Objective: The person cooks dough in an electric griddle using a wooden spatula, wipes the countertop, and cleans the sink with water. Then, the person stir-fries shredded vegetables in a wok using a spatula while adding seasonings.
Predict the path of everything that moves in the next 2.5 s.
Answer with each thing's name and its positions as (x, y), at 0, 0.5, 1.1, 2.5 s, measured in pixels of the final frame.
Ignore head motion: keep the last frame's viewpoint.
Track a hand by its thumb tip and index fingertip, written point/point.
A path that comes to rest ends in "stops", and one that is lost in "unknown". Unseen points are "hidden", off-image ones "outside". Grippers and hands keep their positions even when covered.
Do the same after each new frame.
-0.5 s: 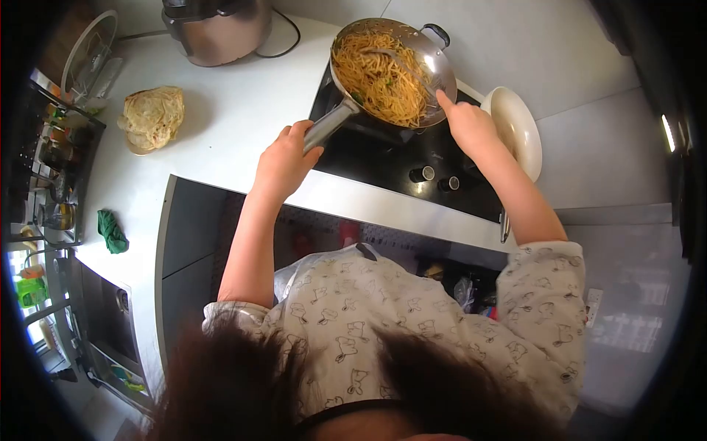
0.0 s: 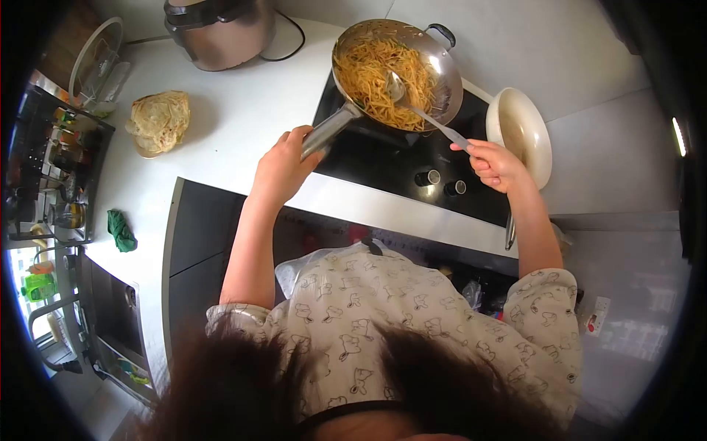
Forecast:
long metal spatula: (431, 119) (470, 121) (481, 122) (476, 126)
shredded vegetables: (382, 80) (402, 87) stops
left hand: (316, 155)/(308, 132) (398, 78)/(396, 74) (420, 80)/(416, 72) (402, 78)/(400, 74)
right hand: (470, 147)/(456, 149) (507, 165)/(489, 159) (512, 169)/(494, 159) (507, 169)/(488, 158)

